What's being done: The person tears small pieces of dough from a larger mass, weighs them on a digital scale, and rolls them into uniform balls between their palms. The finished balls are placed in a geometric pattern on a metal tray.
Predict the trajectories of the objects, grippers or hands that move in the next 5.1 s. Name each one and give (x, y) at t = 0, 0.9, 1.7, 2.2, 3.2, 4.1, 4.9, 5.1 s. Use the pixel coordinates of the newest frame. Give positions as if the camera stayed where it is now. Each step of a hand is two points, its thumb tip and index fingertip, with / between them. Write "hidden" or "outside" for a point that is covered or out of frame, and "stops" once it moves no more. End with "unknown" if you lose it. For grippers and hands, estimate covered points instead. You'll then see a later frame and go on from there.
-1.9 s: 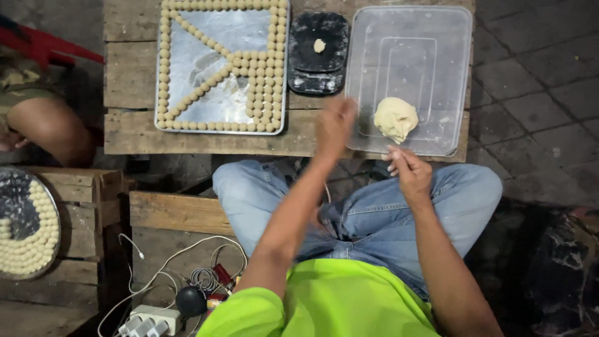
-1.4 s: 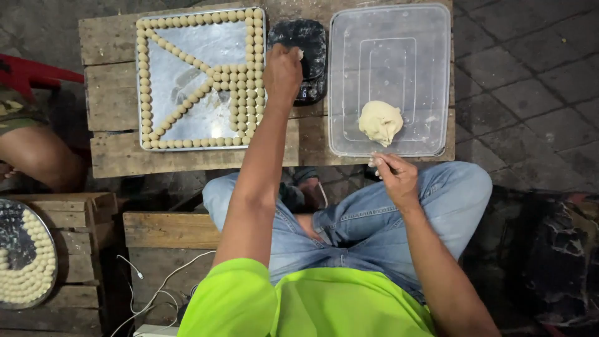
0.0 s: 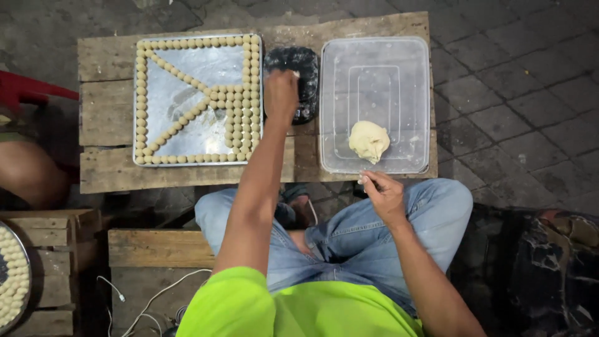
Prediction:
small dough piece: (296, 75) (333, 219) (320, 212) (323, 213) hidden hidden hidden (273, 201)
left hand: (296, 81)/(295, 86) (328, 213)/(329, 214) (317, 211)/(318, 202) (316, 206)/(322, 206) (328, 218)/(339, 218) (310, 218)/(318, 205) (317, 204)/(321, 199) (287, 199)/(282, 193)
right hand: (365, 177)/(363, 171) (337, 222)/(339, 205) (323, 218)/(321, 210) (323, 215)/(327, 209) (317, 213)/(314, 173) (281, 235)/(276, 188) (294, 219)/(294, 182) (326, 205)/(330, 179)

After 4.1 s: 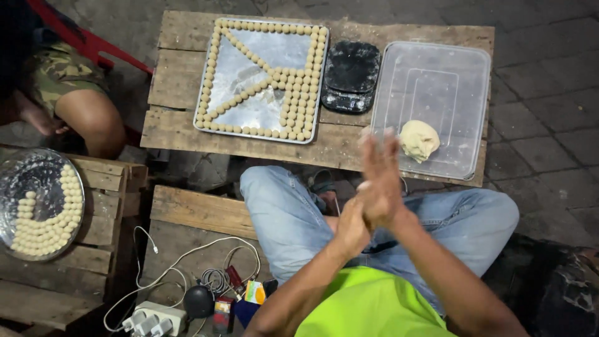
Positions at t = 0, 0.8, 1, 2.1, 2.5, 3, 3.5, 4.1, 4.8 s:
small dough piece: hidden hidden (317, 181) (274, 125) (277, 125) (281, 123) (283, 125) (283, 125) hidden
left hand: (353, 200)/(362, 190) (358, 191)/(362, 187) (332, 181)/(327, 174) (280, 126)/(276, 123) (281, 127)/(279, 124) (282, 126)/(281, 122) (281, 142)/(274, 120) (336, 161)/(338, 146) (384, 178)/(383, 157)
right hand: (345, 195)/(352, 150) (348, 191)/(355, 156) (374, 188)/(384, 164) (373, 199)/(374, 186) (373, 198)/(374, 187) (375, 197)/(375, 188) (377, 197)/(377, 188) (417, 174)/(425, 167) (391, 138)/(410, 119)

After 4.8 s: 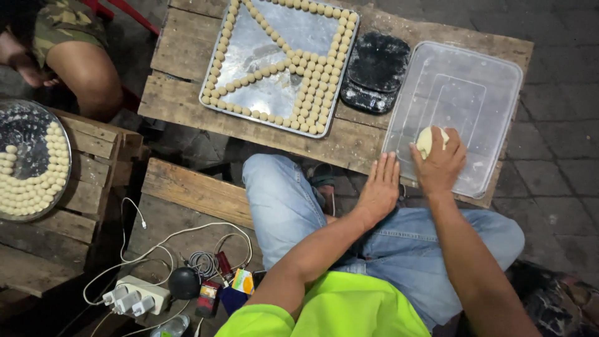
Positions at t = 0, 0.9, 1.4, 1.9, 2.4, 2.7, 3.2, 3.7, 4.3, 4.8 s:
large dough mass: (432, 142) (441, 112) (443, 134) (430, 115) (427, 116) (439, 116) (451, 112) (461, 101) (448, 124) (443, 120)
left hand: (396, 184)/(399, 163) (402, 173)/(402, 158) (404, 175)/(402, 160) (407, 176)/(402, 160) (404, 173)/(403, 160) (402, 173)/(402, 159) (407, 174)/(403, 159) (402, 174)/(404, 157) stops
right hand: (411, 144)/(436, 127) (420, 108)/(442, 92) (437, 129)/(456, 116) (425, 92)/(449, 77) (408, 122)/(434, 96) (441, 105)/(457, 96) (419, 121)/(446, 97) (477, 72)/(473, 82) (438, 121)/(460, 113) (428, 118)/(447, 102)

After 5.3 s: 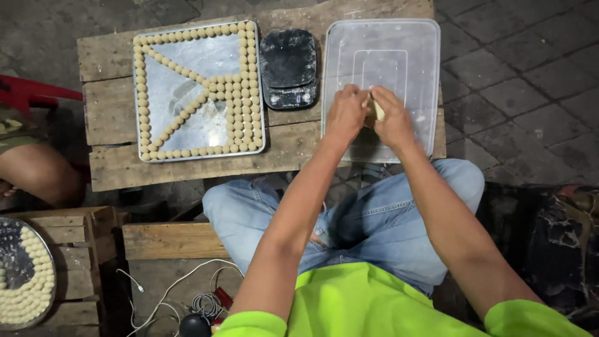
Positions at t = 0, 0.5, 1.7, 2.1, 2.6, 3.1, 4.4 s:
left hand: (369, 109)/(367, 92) (357, 107)/(353, 104) (289, 62)/(288, 61) (293, 105)/(289, 100) (322, 144)/(315, 134) (343, 130)/(335, 120) (282, 64)/(282, 62)
right hand: (376, 117)/(371, 90) (367, 115)/(361, 95) (427, 138)/(431, 120) (418, 139)/(428, 122) (423, 136)/(427, 117) (393, 127)/(401, 110) (367, 171)/(366, 161)

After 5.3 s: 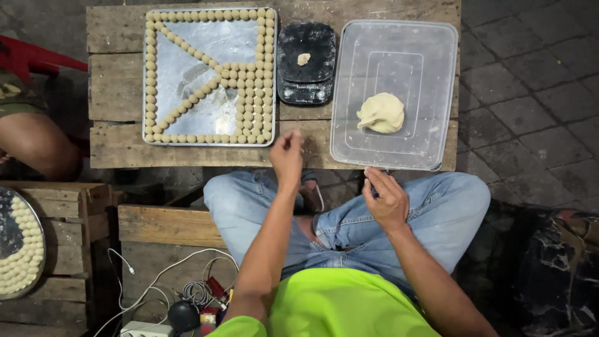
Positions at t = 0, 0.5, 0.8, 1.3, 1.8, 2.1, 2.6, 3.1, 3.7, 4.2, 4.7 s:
small dough piece: (303, 59) (303, 59) (307, 58) (342, 183) (333, 194) (331, 202) (330, 194) (332, 197) (328, 196) (324, 213) hidden
left hand: (298, 134)/(298, 133) (298, 66)/(289, 56) (307, 61)/(304, 60) (341, 181)/(338, 173) (332, 192)/(329, 185) (328, 198)/(330, 194) (334, 192)/(333, 185) (327, 195)/(327, 187) (330, 192)/(329, 182) (331, 188)/(341, 183) (310, 184)/(322, 160)
right hand: (367, 180)/(365, 172) (367, 180)/(364, 174) (367, 180)/(367, 172) (343, 185)/(345, 179) (336, 196)/(339, 187) (338, 204)/(339, 193) (332, 200)/(332, 198) (337, 198)/(340, 187) (331, 199)/(331, 188) (316, 201)/(316, 186) (297, 240)/(290, 193)

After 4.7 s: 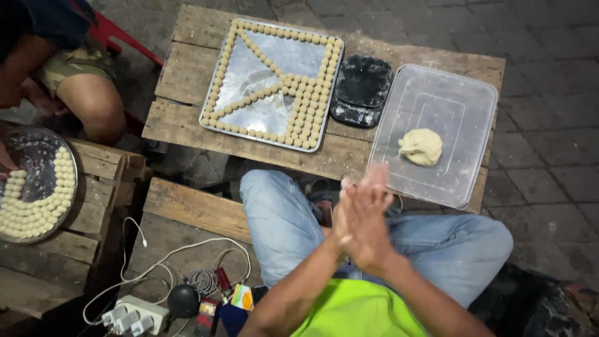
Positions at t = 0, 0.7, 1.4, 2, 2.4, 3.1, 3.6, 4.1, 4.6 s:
small dough piece: hidden hidden (285, 116) (286, 89) (284, 88) (296, 87) stops
left hand: (359, 185)/(369, 168) (370, 194)/(366, 183) (298, 116)/(292, 113) (292, 95)/(289, 93) (288, 98)/(287, 94) (304, 106)/(303, 97) (410, 173)/(436, 149) (417, 164)/(438, 144) (426, 183)/(428, 172)
right hand: (346, 228)/(348, 184) (355, 195)/(363, 157) (386, 209)/(390, 194) (387, 202)/(387, 190) (388, 202)/(386, 191) (414, 186)/(419, 181) (432, 159)/(441, 152) (428, 171)/(436, 163) (442, 179)/(432, 173)

